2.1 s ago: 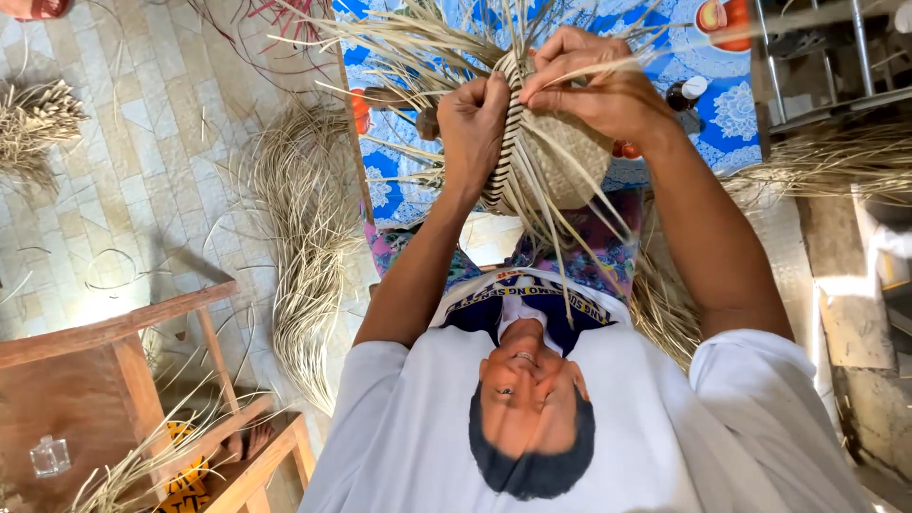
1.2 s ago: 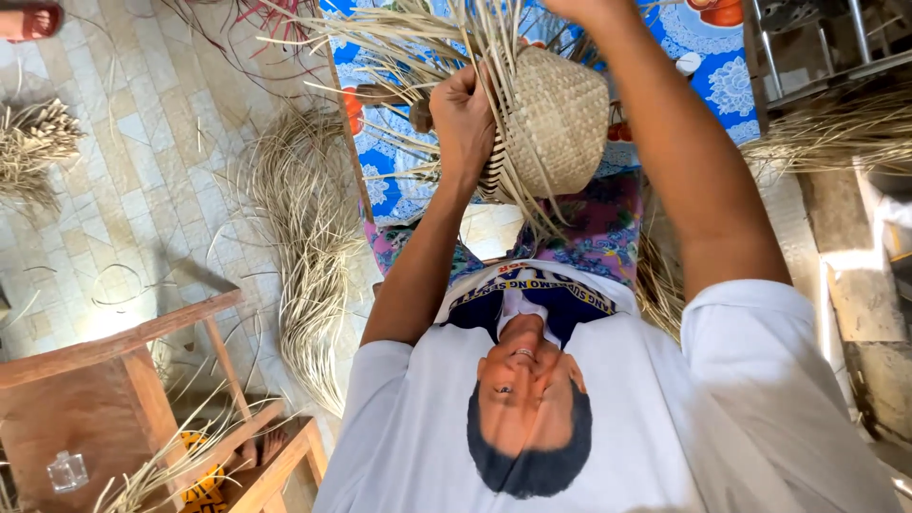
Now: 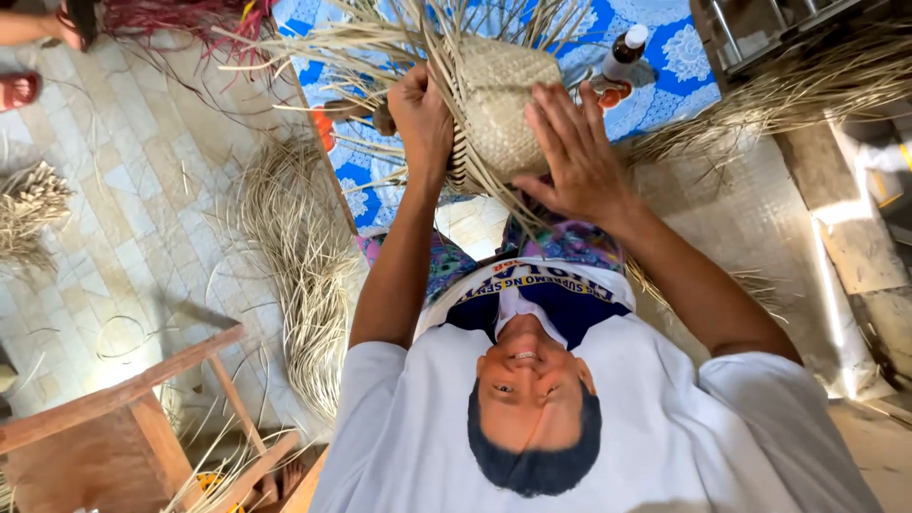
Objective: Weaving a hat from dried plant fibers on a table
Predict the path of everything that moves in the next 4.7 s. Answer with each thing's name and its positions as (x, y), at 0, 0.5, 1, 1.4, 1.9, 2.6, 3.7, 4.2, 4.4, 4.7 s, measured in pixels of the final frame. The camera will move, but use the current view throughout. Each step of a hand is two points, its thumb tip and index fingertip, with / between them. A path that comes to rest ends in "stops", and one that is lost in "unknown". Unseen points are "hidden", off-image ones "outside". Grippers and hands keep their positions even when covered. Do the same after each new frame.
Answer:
left hand: (437, 57)/(429, 106) (438, 59)/(432, 104) (438, 75)/(445, 119) (432, 68)/(435, 118) (434, 80)/(435, 133) stops
right hand: (510, 177)/(528, 97) (519, 131)/(485, 28) (536, 137)/(489, 31) (525, 177)/(481, 34) (508, 160)/(488, 21) (473, 103)/(482, 34) (530, 26)/(476, 27) (485, 59)/(462, 29) (462, 36)/(475, 44) (510, 108)/(481, 22)

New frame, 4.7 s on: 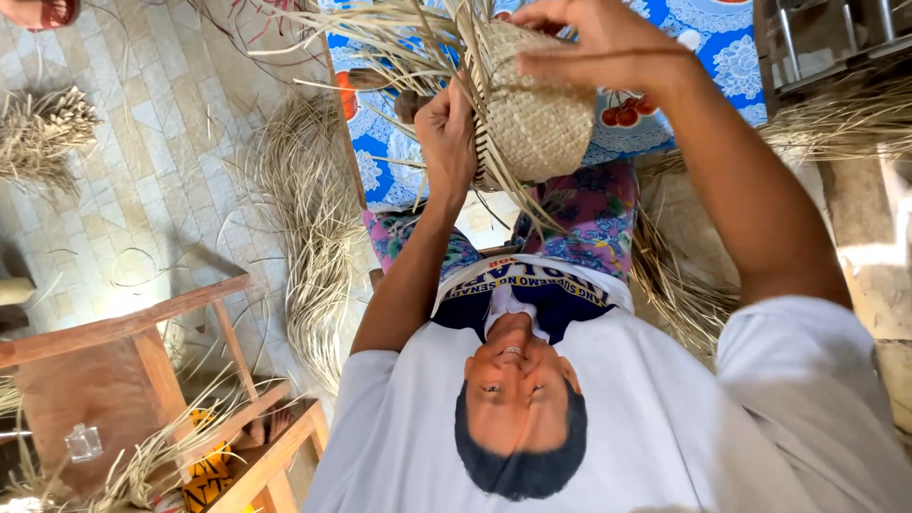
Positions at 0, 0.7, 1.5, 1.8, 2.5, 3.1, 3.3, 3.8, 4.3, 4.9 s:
partly woven straw hat: (530, 103) (522, 99) (518, 107) (516, 109) (507, 115) (509, 112) (509, 117) (504, 120) (519, 136) (518, 140)
left hand: (460, 78)/(447, 124) (454, 81)/(451, 126) (452, 82)/(446, 128) (452, 84)/(446, 132) (447, 87)/(443, 137) (448, 87)/(445, 133) (449, 87)/(446, 137) (443, 92)/(441, 136) (443, 99)/(442, 138) (446, 103)/(451, 144)
right hand: (527, 115)/(512, 18) (487, 134)/(506, 30) (519, 100)/(529, 88) (518, 100)/(533, 93) (516, 106)/(532, 96) (506, 109)/(531, 98) (504, 105)/(532, 95) (505, 106)/(527, 95) (504, 97)/(547, 89) (503, 106)/(541, 93)

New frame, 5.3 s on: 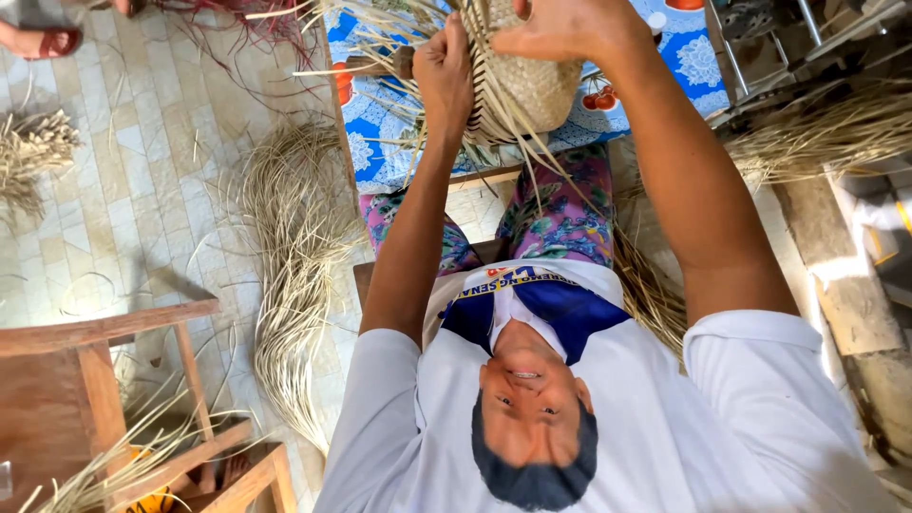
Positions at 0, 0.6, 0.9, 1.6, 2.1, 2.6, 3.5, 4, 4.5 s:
partly woven straw hat: (522, 71) (517, 66) (516, 70) (510, 73) (516, 69) (510, 74) (514, 56) (512, 59) (513, 46)
left hand: (454, 18)/(458, 67) (453, 13)/(453, 65) (452, 14)/(453, 67) (451, 13)/(457, 66) (454, 25)/(466, 74) (448, 37)/(454, 85) (439, 29)/(454, 63) (451, 28)/(451, 85) (449, 27)/(449, 86)
right hand: (503, 45)/(537, 24) (516, 53)/(521, 30) (493, 58)/(468, 37) (491, 79)/(475, 67) (502, 68)/(473, 39) (485, 84)/(477, 70) (485, 104)/(505, 5) (471, 70)/outside (476, 52)/outside

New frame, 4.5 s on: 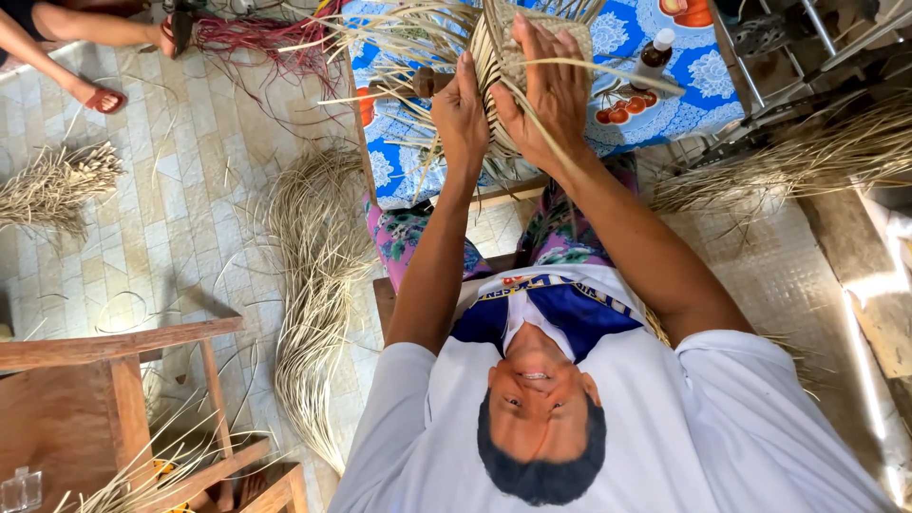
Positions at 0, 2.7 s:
partly woven straw hat: (527, 74) (515, 95)
left hand: (467, 59)/(467, 112) (414, 132)/(422, 160)

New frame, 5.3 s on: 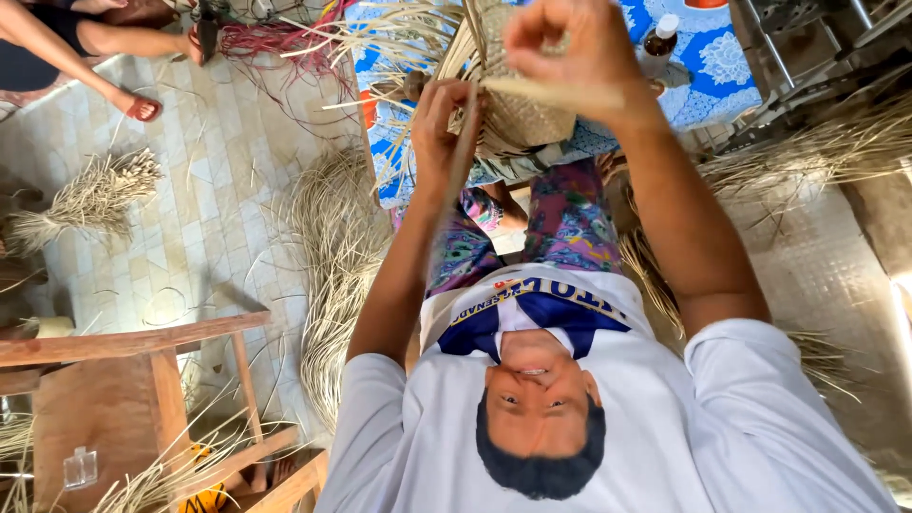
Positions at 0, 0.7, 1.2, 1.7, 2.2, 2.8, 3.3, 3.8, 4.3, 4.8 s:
left hand: (480, 96)/(479, 95) (467, 94)/(473, 92) (474, 92)/(475, 85) (477, 98)/(473, 93) (471, 99)/(476, 89) (483, 119)/(477, 90) (474, 88)/(477, 81) (469, 71)/(467, 73) (469, 81)/(459, 68) (465, 80)/(471, 72)
right hand: (514, 52)/(514, 54) (494, 84)/(467, 64) (475, 97)/(483, 82) (482, 86)/(485, 79) (479, 85)/(485, 82) (484, 61)/(489, 65) (482, 59)/(489, 64) (486, 57)/(496, 56) (498, 63)/(503, 65) (474, 71)/(480, 63)

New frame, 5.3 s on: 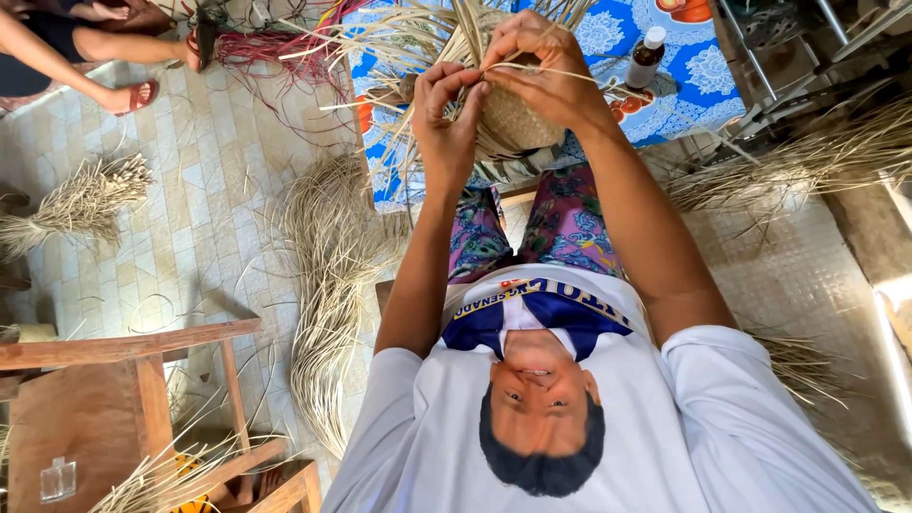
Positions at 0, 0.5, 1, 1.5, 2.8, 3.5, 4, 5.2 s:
left hand: (487, 87)/(478, 72) (470, 77)/(476, 84) (468, 78)/(470, 77) (469, 69)/(458, 56) (470, 69)/(470, 59) (482, 75)/(474, 60) (463, 62)/(469, 67) (471, 58)/(463, 44)
right hand: (480, 69)/(482, 64) (487, 58)/(481, 50) (490, 44)/(492, 52) (485, 48)/(491, 49) (479, 60)/(479, 55) (474, 53)/(473, 53) (476, 48)/(478, 41) (477, 44)/(475, 33)

